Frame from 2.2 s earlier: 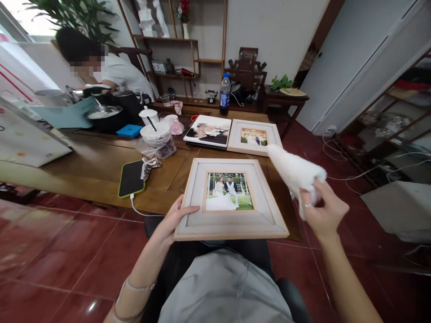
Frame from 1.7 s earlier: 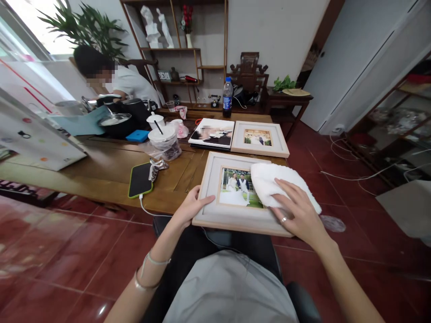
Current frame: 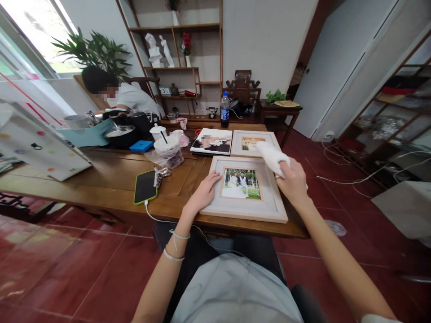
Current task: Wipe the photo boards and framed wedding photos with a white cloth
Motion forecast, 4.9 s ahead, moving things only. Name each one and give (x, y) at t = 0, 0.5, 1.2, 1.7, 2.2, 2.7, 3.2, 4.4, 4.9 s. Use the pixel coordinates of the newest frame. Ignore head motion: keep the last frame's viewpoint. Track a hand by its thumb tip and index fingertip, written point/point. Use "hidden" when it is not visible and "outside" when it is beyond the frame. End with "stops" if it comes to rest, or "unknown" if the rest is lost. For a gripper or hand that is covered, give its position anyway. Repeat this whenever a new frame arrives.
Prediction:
white cloth: (275, 159) (266, 165) (270, 199) (267, 159) (262, 188) (267, 171) (256, 186) (252, 197) (244, 142)
left hand: (213, 185)/(224, 177) (216, 182)/(224, 173) (213, 185)/(224, 173) (213, 185)/(223, 174) (214, 181)/(223, 172) (216, 180)/(224, 171) (221, 178)/(224, 172) (218, 178)/(225, 173) (215, 179)/(225, 171)
right hand: (279, 174)/(270, 165) (266, 180)/(252, 171) (274, 218)/(253, 210) (261, 167)/(254, 157) (263, 210)/(247, 204) (264, 183)/(254, 172) (261, 207)/(241, 197) (253, 218)/(233, 215) (242, 158)/(229, 150)

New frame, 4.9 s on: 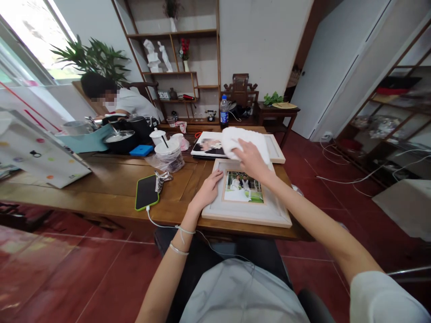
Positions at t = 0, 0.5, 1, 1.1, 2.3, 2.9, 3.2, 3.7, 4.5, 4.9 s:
white cloth: (245, 145) (261, 164) (274, 171) (275, 178) (270, 205) (267, 165) (263, 174) (251, 198) (249, 206) (249, 160)
right hand: (244, 161)/(230, 153) (266, 174)/(250, 173) (276, 185)/(263, 181) (276, 192)/(262, 187) (280, 228)/(252, 213) (271, 181)/(256, 167) (263, 188)/(246, 178) (253, 217)/(233, 204) (253, 221)/(232, 217) (254, 180)/(240, 167)

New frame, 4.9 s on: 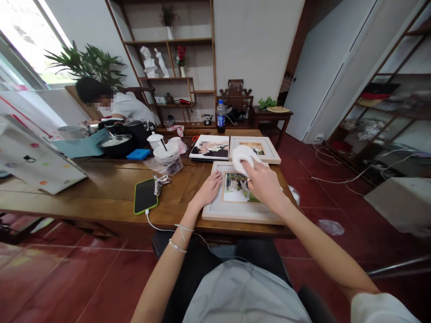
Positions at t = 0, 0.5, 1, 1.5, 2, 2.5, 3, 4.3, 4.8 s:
white cloth: (246, 161) (248, 193) (287, 192) (248, 198) (301, 171) (265, 166) (273, 205) (264, 190) (256, 172)
right hand: (252, 180)/(238, 167) (240, 211)/(233, 212) (285, 211)/(275, 216) (247, 221)/(232, 217) (308, 167)/(303, 159) (271, 180)/(253, 171) (277, 223)/(253, 210) (273, 210)/(248, 196) (261, 186)/(241, 178)

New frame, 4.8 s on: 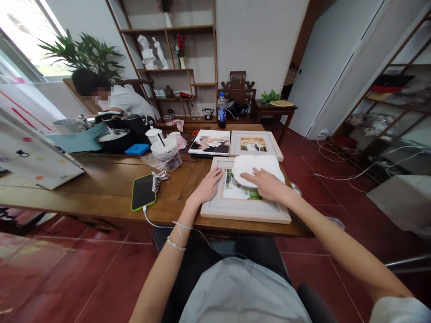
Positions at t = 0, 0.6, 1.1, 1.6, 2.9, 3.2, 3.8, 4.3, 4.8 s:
white cloth: (257, 170) (263, 189) (259, 169) (254, 206) (252, 192) (251, 160) (247, 209) (239, 171) (231, 161)
right hand: (262, 184)/(241, 175) (272, 209)/(244, 199) (261, 184)/(242, 177) (272, 227)/(239, 220) (264, 210)/(239, 199) (257, 176)/(238, 165) (254, 225)/(227, 226) (261, 178)/(238, 168) (239, 168)/(223, 166)

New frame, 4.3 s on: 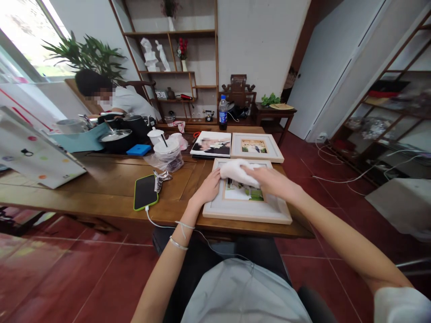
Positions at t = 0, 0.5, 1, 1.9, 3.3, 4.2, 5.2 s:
white cloth: (241, 172) (233, 162) (273, 164) (277, 170) (272, 191) (237, 203) (270, 162)
right hand: (263, 179)/(240, 169) (240, 169)/(225, 167) (281, 172)/(264, 167) (284, 179)/(265, 178) (276, 208)/(254, 202) (224, 218)/(222, 219) (277, 174)/(265, 164)

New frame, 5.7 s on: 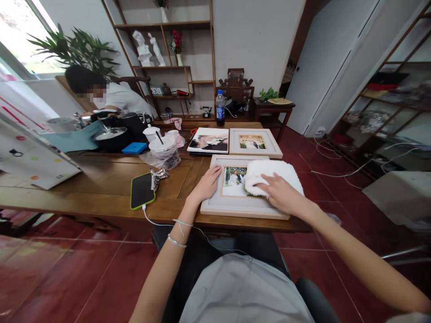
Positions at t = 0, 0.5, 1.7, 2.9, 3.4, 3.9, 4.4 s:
white cloth: (272, 178) (267, 167) (262, 163) (258, 158) (254, 193) (251, 173) (245, 173)
right hand: (271, 194)/(255, 187) (268, 182)/(250, 174) (261, 179)/(247, 167) (256, 174)/(243, 163) (257, 209)/(232, 205) (255, 190)/(237, 181) (245, 187)/(227, 184)

